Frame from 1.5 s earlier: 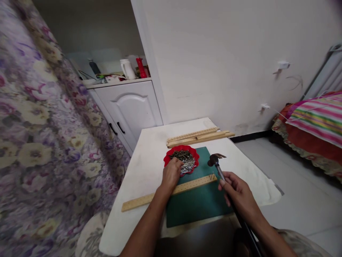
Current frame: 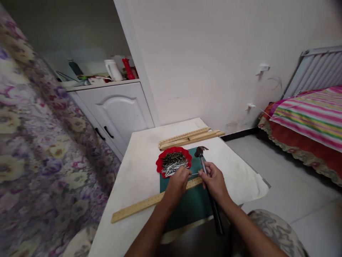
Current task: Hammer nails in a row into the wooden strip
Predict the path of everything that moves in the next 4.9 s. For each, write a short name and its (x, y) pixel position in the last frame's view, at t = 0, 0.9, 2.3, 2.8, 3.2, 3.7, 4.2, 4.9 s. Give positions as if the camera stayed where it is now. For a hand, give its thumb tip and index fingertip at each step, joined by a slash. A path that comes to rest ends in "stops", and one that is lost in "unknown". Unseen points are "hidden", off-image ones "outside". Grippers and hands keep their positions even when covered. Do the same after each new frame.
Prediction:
claw hammer with black handle: (207, 181) (215, 177) (222, 178) (220, 177) (220, 177) (220, 176) (219, 178) (213, 191)
silver nail: (194, 174) (202, 192) (206, 198) (200, 185) (195, 175) (199, 173) (200, 174) (198, 177)
left hand: (189, 175)/(192, 178) (173, 170)/(177, 169) (203, 201)/(203, 201) (201, 199)/(205, 195) (194, 176)/(194, 175) (198, 173)/(201, 172) (199, 174)/(201, 174) (198, 175)/(199, 179)
right hand: (199, 170)/(200, 167) (206, 164)/(209, 161) (214, 166)/(215, 162) (212, 166)/(213, 163) (212, 165)/(214, 162) (212, 164)/(213, 162) (211, 165)/(211, 164) (209, 188)/(208, 189)

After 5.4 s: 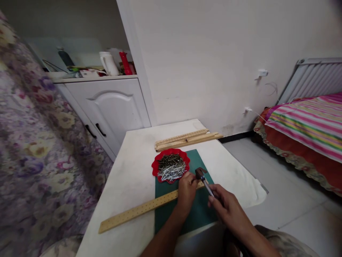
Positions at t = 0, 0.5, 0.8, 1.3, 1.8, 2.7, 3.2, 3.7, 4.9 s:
claw hammer with black handle: (214, 199) (214, 192) (211, 188) (211, 186) (207, 190) (221, 187) (221, 188) (218, 201) (216, 190)
silver nail: hidden hidden hidden hidden (189, 180) (198, 183) stops
left hand: (197, 180)/(199, 185) (197, 183)/(200, 181) (178, 180)/(182, 179) (174, 173)/(176, 175) (182, 177)/(183, 179) (197, 183)/(199, 187) (198, 184)/(200, 187) (196, 185)/(199, 188) (177, 176)/(180, 176)
right hand: (210, 197)/(207, 196) (209, 182)/(206, 178) (205, 177)/(204, 176) (205, 177)/(203, 176) (197, 181)/(198, 177) (214, 176)/(213, 173) (213, 178)/(212, 175) (214, 203)/(209, 197) (209, 185)/(207, 183)

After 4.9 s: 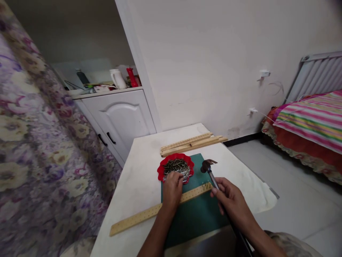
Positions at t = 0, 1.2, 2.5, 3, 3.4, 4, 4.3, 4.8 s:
claw hammer with black handle: (219, 193) (216, 193) (216, 194) (220, 193) (220, 193) (218, 201) stops
left hand: (182, 179)/(185, 179) (178, 176)/(182, 177) (200, 187)/(201, 189) stops
right hand: (212, 187)/(211, 185) (208, 188)/(207, 187) (208, 186)/(208, 184) (212, 185)/(211, 182) (212, 186)/(211, 183) (213, 203)/(208, 195) stops

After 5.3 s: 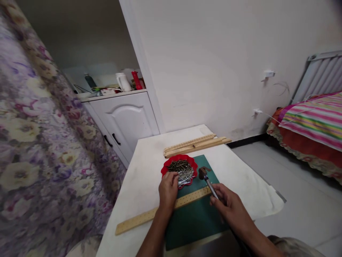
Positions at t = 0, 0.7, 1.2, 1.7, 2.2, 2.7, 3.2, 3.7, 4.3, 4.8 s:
claw hammer with black handle: (217, 198) (216, 197) (218, 196) (220, 196) (217, 198) (225, 195) (225, 196) (227, 199) (223, 209) (223, 209)
silver nail: hidden hidden (196, 183) (205, 191) (207, 195) (203, 188) (203, 187) (205, 187) (204, 191) (204, 192)
left hand: (178, 176)/(181, 176) (181, 174)/(183, 175) (192, 178)/(191, 180) (203, 188)/(200, 188) (204, 198)/(208, 198) (202, 190)/(202, 191) (204, 188)/(205, 190) (204, 189)/(206, 192) stops
right hand: (210, 197)/(207, 190) (210, 197)/(206, 190) (207, 190)/(208, 184) (210, 190)/(210, 185) (210, 197)/(209, 190) (217, 187)/(216, 183) (218, 188)/(215, 185) (221, 195)/(217, 190) (221, 212)/(217, 208) (220, 211)/(215, 203)

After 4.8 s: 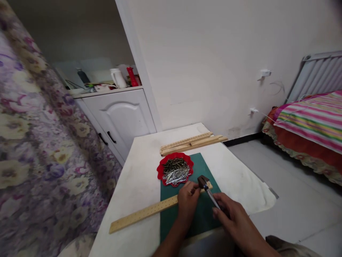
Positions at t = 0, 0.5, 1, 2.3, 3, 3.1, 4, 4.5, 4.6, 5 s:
claw hammer with black handle: (217, 206) (213, 198) (211, 196) (200, 196) (216, 192) (216, 193) (211, 201) (212, 197) (210, 195) (205, 193)
silver nail: hidden hidden (167, 173) (191, 193) (193, 185) (194, 185) (195, 187) (195, 188) (195, 188) hidden
left hand: (199, 188)/(201, 191) (165, 172)/(167, 172) (166, 173)/(168, 174) (190, 196)/(194, 198) (194, 184)/(195, 185) (194, 184)/(195, 185) (194, 186)/(196, 187) (189, 187)/(191, 186) (180, 184)/(182, 184) (174, 180)/(173, 182)
right hand: (214, 208)/(210, 201) (208, 199)/(203, 190) (206, 196)/(202, 191) (190, 191)/(191, 187) (207, 184)/(209, 182) (209, 185)/(209, 183) (208, 204)/(203, 196) (205, 195)/(203, 187) (203, 192)/(202, 186) (198, 191)/(196, 185)

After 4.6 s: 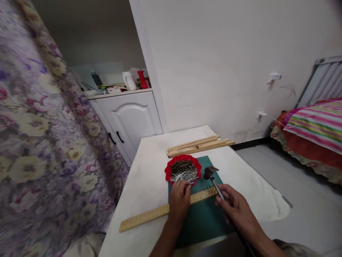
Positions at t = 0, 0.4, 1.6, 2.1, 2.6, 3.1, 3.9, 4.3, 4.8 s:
claw hammer with black handle: (222, 198) (217, 197) (220, 196) (227, 194) (229, 198) (227, 205) (226, 209) (222, 203) (219, 203)
left hand: (189, 186)/(192, 187) (183, 182)/(182, 184) (207, 199)/(210, 204) (204, 193)/(205, 195) (205, 190)/(207, 193) (205, 191)/(207, 195) (205, 193)/(208, 197) (180, 182)/(183, 182) (174, 181)/(176, 183)
right hand: (215, 195)/(213, 190) (209, 194)/(207, 188) (212, 187)/(211, 185) (220, 185)/(218, 183) (221, 190)/(220, 188) (222, 207)/(218, 201) (223, 213)/(216, 204) (216, 204)/(211, 194) (215, 204)/(209, 195)

